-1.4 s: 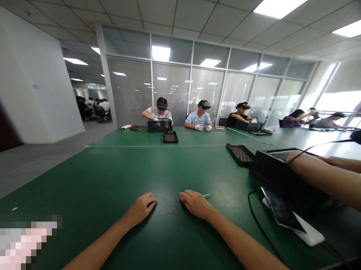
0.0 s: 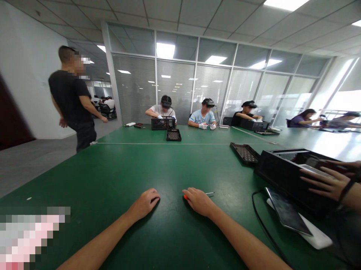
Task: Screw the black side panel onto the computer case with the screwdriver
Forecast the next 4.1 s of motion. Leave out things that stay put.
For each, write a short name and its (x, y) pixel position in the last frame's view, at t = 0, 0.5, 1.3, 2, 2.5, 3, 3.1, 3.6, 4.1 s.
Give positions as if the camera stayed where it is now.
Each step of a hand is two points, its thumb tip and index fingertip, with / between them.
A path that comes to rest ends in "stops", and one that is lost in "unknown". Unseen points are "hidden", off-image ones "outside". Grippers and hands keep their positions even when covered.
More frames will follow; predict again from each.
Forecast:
orange-handled screwdriver: (195, 196) (195, 195) (195, 195) (195, 196) (195, 196) (189, 214) (191, 220) (233, 225) (256, 230)
black open computer case: (302, 180) (302, 180) (302, 180) (302, 180) (302, 180) (302, 180) (302, 180) (212, 158) (196, 162)
left hand: (159, 198)/(161, 201) (159, 199)/(161, 201) (159, 198)/(161, 201) (158, 198)/(161, 201) (159, 198)/(161, 201) (156, 189)/(160, 187) (162, 183)/(165, 184) (235, 165)/(225, 160) (191, 164)/(185, 159)
right hand: (188, 199)/(183, 194) (188, 199)/(183, 194) (188, 199)/(183, 195) (188, 199)/(183, 194) (189, 199)/(184, 195) (177, 223)/(173, 212) (175, 229)/(175, 218) (214, 217)/(214, 214) (231, 218)/(230, 215)

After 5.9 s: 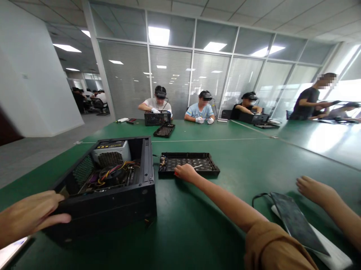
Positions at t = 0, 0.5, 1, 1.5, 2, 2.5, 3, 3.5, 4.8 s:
orange-handled screwdriver: (182, 169) (169, 200) (210, 200) (203, 191) (178, 153) (174, 155) (172, 156) (170, 154) (165, 153)
black perforated panel: (188, 164) (185, 201) (183, 209) (188, 205) (186, 200) stops
right hand: (175, 173)/(177, 172) (156, 203)/(157, 205) (188, 199)/(192, 196) (195, 193)/(191, 187) (177, 147)/(177, 147) (175, 148)/(176, 150) (173, 150)/(174, 151) (170, 149)/(172, 150) (162, 146)/(164, 148)

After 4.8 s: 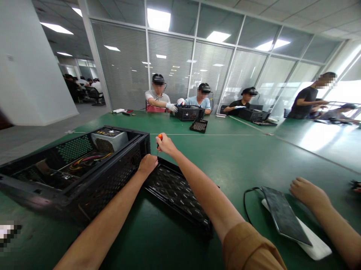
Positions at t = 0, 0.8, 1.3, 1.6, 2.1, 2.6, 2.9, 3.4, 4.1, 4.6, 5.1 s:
orange-handled screwdriver: (159, 146) (158, 146) (159, 146) (159, 146) (160, 146) (160, 146) (160, 145) (214, 227) (179, 185) (170, 151) (168, 143)
black open computer case: (80, 171) (80, 171) (80, 171) (80, 171) (80, 171) (80, 171) (80, 171) (80, 171) (91, 145) (108, 127) (113, 123)
black perforated panel: (177, 194) (177, 194) (177, 194) (177, 194) (178, 194) (178, 194) (177, 192) (176, 194) (155, 165) (154, 137) (153, 131)
left hand: (156, 161)/(155, 162) (156, 161)/(156, 163) (156, 161)/(156, 163) (156, 161)/(156, 163) (156, 161)/(156, 163) (154, 161)/(157, 158) (155, 159)/(157, 159) (72, 228)/(83, 218) (94, 146)/(97, 143) (117, 126)/(117, 125) (119, 119)/(120, 119)
right hand: (157, 138)/(158, 140) (155, 138)/(157, 139) (155, 140)/(158, 139) (156, 139)/(159, 142) (154, 139)/(160, 141) (157, 139)/(161, 141) (159, 136)/(163, 138) (191, 227)/(191, 222) (167, 185)/(167, 184) (162, 150)/(162, 151) (162, 142)/(162, 141)

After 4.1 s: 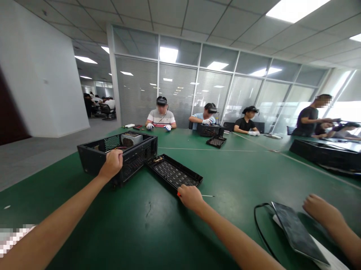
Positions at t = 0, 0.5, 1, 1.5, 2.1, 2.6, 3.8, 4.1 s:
orange-handled screwdriver: (192, 195) (180, 163) (178, 156) (188, 186) (185, 221) stops
black open computer case: (118, 155) (129, 140) (133, 136) (163, 129) stops
black perforated panel: (174, 173) (168, 148) (168, 142) (174, 150) stops
left hand: (121, 156)/(123, 154) (135, 139)/(135, 138) (137, 134)/(137, 133) (158, 178)/(158, 180) (163, 225)/(165, 227) (161, 216)/(166, 218) (161, 217)/(163, 219) (161, 217)/(163, 220)
right hand: (181, 195)/(181, 194) (173, 162)/(173, 163) (173, 154)/(172, 154) (178, 187)/(178, 185) (172, 227)/(172, 221) (173, 225)/(173, 220) stops

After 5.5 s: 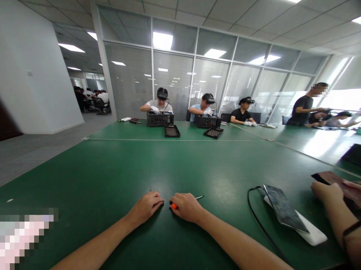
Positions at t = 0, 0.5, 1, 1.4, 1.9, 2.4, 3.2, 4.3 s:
left hand: (162, 203)/(165, 204) (159, 201)/(162, 202) (160, 196)/(159, 199) (162, 197)/(162, 201) (160, 194)/(161, 198) (159, 197)/(162, 197) (161, 200)/(163, 202) (160, 200)/(162, 201)

